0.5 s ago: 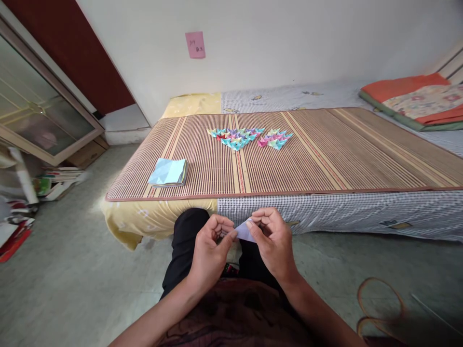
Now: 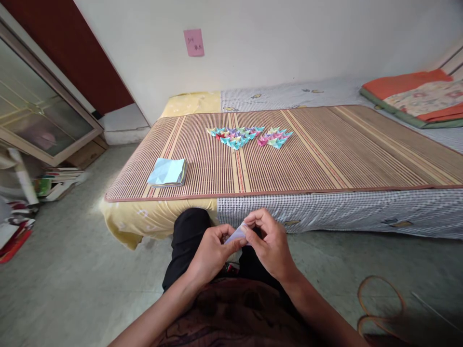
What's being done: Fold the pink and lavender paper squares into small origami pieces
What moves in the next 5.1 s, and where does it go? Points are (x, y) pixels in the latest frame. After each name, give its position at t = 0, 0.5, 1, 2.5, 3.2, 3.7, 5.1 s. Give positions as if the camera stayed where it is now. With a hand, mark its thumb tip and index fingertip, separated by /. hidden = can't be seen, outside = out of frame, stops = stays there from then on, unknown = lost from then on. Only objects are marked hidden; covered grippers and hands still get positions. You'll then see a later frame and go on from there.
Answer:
left hand: (251, 237)/(235, 246) (247, 232)/(237, 251) (237, 227)/(227, 242) (244, 229)/(238, 243) (247, 235)/(237, 248) (236, 226)/(230, 237) (236, 228)/(228, 243)
right hand: (245, 226)/(246, 225) (243, 226)/(245, 223) (234, 234)/(238, 230) (241, 226)/(242, 225) (239, 228)/(243, 238) (233, 233)/(247, 243) (245, 222)/(249, 232)

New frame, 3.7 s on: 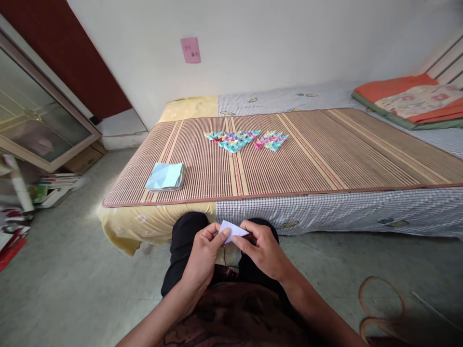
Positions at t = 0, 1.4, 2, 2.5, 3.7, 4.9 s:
left hand: (233, 229)/(228, 241) (234, 232)/(226, 246) (239, 235)/(239, 229) (227, 232)/(232, 217) (229, 233)/(223, 232) (240, 236)/(242, 246)
right hand: (231, 236)/(245, 246) (242, 225)/(247, 236) (241, 222)/(243, 234) (233, 238)/(237, 234) (237, 234)/(232, 236) (239, 221)/(233, 230)

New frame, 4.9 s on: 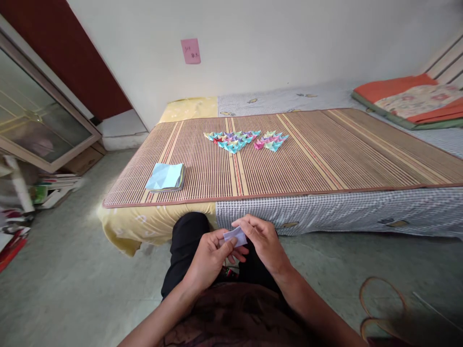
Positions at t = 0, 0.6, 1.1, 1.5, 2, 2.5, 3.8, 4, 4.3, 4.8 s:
lavender origami paper: (236, 237) (234, 238) (235, 240) (239, 245) (234, 236) (235, 234) (230, 246) (229, 247) (228, 243) (238, 247)
left hand: (241, 237)/(242, 246) (241, 238)/(242, 250) (243, 238)/(246, 254) (233, 242)/(236, 239) (231, 238)/(232, 235) (232, 238)/(234, 235) (237, 234)/(232, 231) (234, 230)/(229, 237) (228, 226)/(223, 234) (235, 232)/(230, 243)
right hand: (239, 222)/(233, 230) (235, 226)/(235, 237) (235, 230)/(235, 239) (235, 230)/(240, 233) (248, 234)/(237, 228) (243, 238)/(239, 234) (236, 238)/(240, 247) (237, 235)/(238, 239) (234, 234)/(236, 246) (237, 230)/(242, 244)

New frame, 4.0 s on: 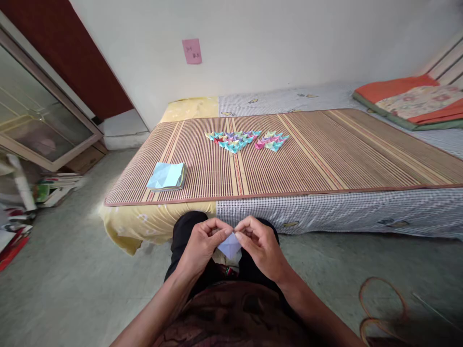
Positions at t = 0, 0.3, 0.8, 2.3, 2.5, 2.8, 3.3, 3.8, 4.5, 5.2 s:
lavender origami paper: (230, 245) (228, 241) (239, 245) (233, 223) (234, 223) (231, 220) (231, 224) (231, 226) (226, 227) (233, 227)
left hand: (234, 228)/(230, 235) (229, 224)/(224, 232) (235, 230)/(231, 241) (228, 224)/(229, 216) (228, 225)/(228, 225) (226, 225)/(226, 224) (227, 225)/(224, 231) (236, 229)/(230, 224) (231, 226)/(226, 235) (231, 229)/(226, 242)
right hand: (238, 233)/(238, 237) (235, 232)/(237, 244) (237, 229)/(243, 242) (249, 224)/(238, 224) (249, 225)/(238, 225) (241, 226)/(238, 226) (239, 227)/(239, 233) (239, 228)/(241, 230) (234, 228)/(235, 240) (233, 228)/(239, 240)

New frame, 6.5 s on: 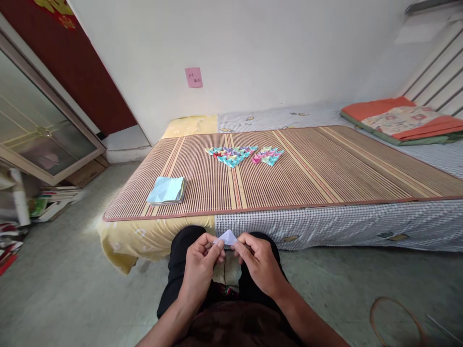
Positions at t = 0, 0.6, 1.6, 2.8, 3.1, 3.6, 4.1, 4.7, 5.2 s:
lavender origami paper: (228, 238) (227, 236) (229, 248) (233, 243) (233, 242) (233, 246) (234, 246) (236, 247) (236, 251)
left hand: (225, 239)/(221, 250) (222, 235)/(220, 248) (225, 242)/(224, 244) (235, 244)/(226, 246) (234, 244)/(229, 244) (235, 243)/(230, 252) (237, 242)/(226, 239) (243, 249)/(237, 255) (239, 249)/(232, 255)
right hand: (234, 240)/(239, 257) (235, 246)/(234, 240) (230, 250)/(230, 246) (242, 248)/(232, 243) (240, 246)/(233, 245) (238, 243)/(238, 251) (240, 240)/(242, 246) (241, 238)/(239, 245) (234, 240)/(235, 246)

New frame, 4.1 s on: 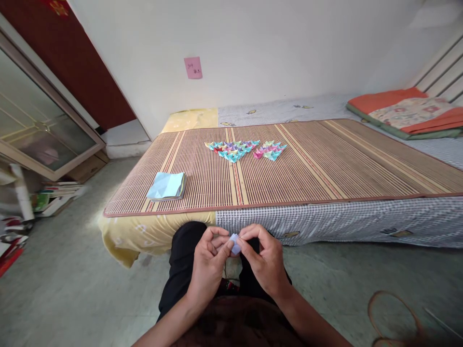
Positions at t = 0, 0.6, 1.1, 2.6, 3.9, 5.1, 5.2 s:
lavender origami paper: (235, 244) (237, 245) (237, 249) (234, 243) (232, 246) (230, 253) (230, 253)
left hand: (237, 240)/(227, 236) (244, 247)/(238, 252) (240, 246)/(233, 252) (236, 243)/(232, 256) (228, 244)/(224, 260) (229, 251)/(224, 252) (229, 252)/(224, 253)
right hand: (240, 238)/(243, 243) (242, 236)/(240, 242) (235, 238)/(235, 243) (238, 238)/(237, 247) (232, 247)/(239, 264) (240, 253)/(220, 248) (241, 253)/(219, 246)

